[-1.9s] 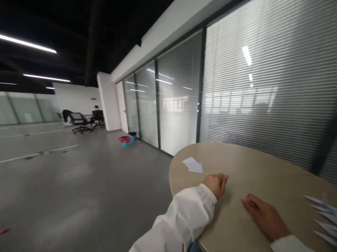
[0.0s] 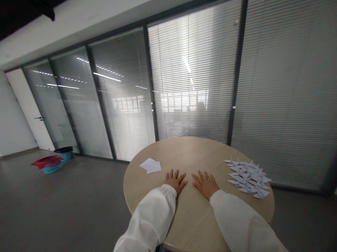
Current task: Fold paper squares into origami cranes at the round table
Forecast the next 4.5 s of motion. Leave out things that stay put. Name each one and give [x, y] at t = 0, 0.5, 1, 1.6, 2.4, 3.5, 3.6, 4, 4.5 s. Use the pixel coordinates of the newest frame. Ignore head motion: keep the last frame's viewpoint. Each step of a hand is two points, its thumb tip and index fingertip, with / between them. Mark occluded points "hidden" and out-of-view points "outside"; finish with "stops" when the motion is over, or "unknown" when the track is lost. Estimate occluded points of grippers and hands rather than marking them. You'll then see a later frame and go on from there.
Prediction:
white paper square with a printed side: [152, 166] [152, 166] [152, 166] [152, 166] [152, 166] [156, 165] [156, 165] [156, 164] [159, 160]

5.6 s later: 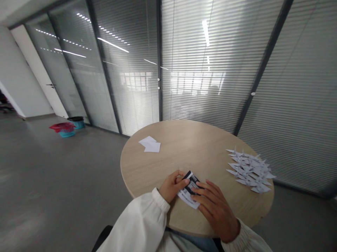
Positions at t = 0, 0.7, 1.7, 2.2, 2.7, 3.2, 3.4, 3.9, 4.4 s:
white paper square with a printed side: [191, 189] [193, 186] [191, 188] [195, 172] [194, 159] stops
left hand: [190, 181]/[188, 181] [190, 182]/[192, 186] [195, 194]/[191, 192] [195, 177]/[193, 175] [196, 160]/[191, 159] stops
right hand: [199, 201]/[191, 199] [197, 186]/[198, 186] [197, 187]/[197, 183] [198, 166]/[197, 166] [196, 154]/[196, 152] [197, 155]/[198, 151] [196, 155]/[197, 153] stops

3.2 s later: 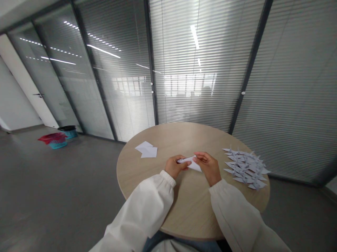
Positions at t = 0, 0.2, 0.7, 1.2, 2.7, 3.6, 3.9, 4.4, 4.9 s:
white paper square with a printed side: [192, 163] [191, 164] [192, 164] [192, 164] [186, 165] [182, 168] [182, 169] [184, 164] [186, 163]
left hand: [193, 163]/[188, 162] [192, 163]/[188, 163] [192, 163]/[188, 163] [192, 163]/[188, 164] [186, 157]/[183, 155] [182, 153]/[183, 158] [183, 154]/[184, 159] [188, 158]/[186, 163] [188, 159]/[186, 163]
right hand: [194, 158]/[195, 154] [194, 158]/[194, 155] [194, 158]/[194, 156] [194, 158]/[194, 157] [191, 164]/[192, 163] [188, 172]/[188, 171] [187, 172]/[187, 172] [189, 167]/[189, 168] [189, 166]/[189, 167]

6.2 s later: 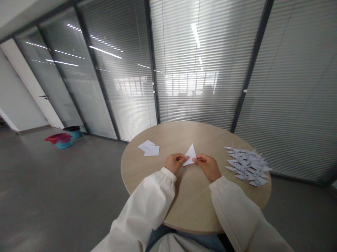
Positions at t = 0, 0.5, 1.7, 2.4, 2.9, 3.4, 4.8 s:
white paper square with a printed side: [190, 156] [194, 151] [193, 158] [191, 162] [192, 167] [190, 170] [189, 170]
left hand: [190, 157]/[187, 161] [192, 160]/[189, 152] [191, 156]/[188, 153] [191, 157]/[187, 160] [192, 159]/[190, 156] [193, 160]/[190, 159] [190, 156]/[186, 162]
right hand: [194, 159]/[194, 161] [198, 154]/[200, 153] [194, 160]/[195, 159] [192, 164]/[192, 164] [191, 166]/[190, 166] [189, 170]/[190, 169] [187, 171]/[189, 173]

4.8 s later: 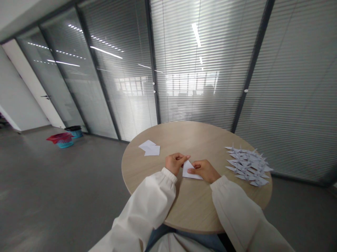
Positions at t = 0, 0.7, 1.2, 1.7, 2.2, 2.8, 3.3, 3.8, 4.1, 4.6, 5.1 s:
white paper square with a printed side: [190, 170] [190, 170] [190, 171] [191, 172] [191, 172] [189, 168] [187, 165] [184, 161] [184, 160] [182, 161] [181, 162]
left hand: [190, 156]/[186, 162] [190, 155]/[185, 163] [189, 155]/[184, 163] [193, 162]/[188, 161] [193, 162]/[189, 156] [193, 163]/[187, 152] [190, 160]/[186, 157] [187, 155]/[183, 154] [186, 154]/[182, 152] [181, 149]/[179, 152] [176, 147]/[179, 153]
right hand: [188, 171]/[190, 172] [188, 172]/[191, 172] [187, 172]/[194, 173] [189, 167]/[191, 171] stops

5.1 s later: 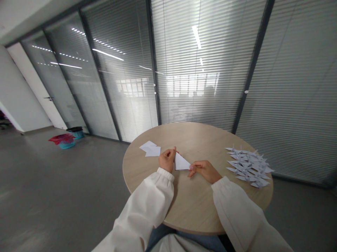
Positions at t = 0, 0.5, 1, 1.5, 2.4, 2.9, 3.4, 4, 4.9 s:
white paper square with a printed side: [181, 162] [181, 163] [184, 159] [190, 166] [183, 160] [180, 156] [184, 160] [188, 157] [187, 158]
left hand: [176, 148]/[179, 154] [174, 148]/[177, 156] [183, 151]/[181, 154] [191, 159]/[189, 160] [182, 152]/[179, 157] [175, 149]/[173, 154] [179, 150]/[178, 155] [181, 150]/[185, 147] [182, 151]/[185, 150]
right hand: [190, 166]/[189, 172] [190, 168]/[189, 173] [192, 163]/[191, 169] [191, 164]/[190, 164] [192, 164]/[191, 168] [196, 158]/[193, 162] [193, 162]/[193, 167] [197, 158]/[197, 162] [194, 161]/[194, 159]

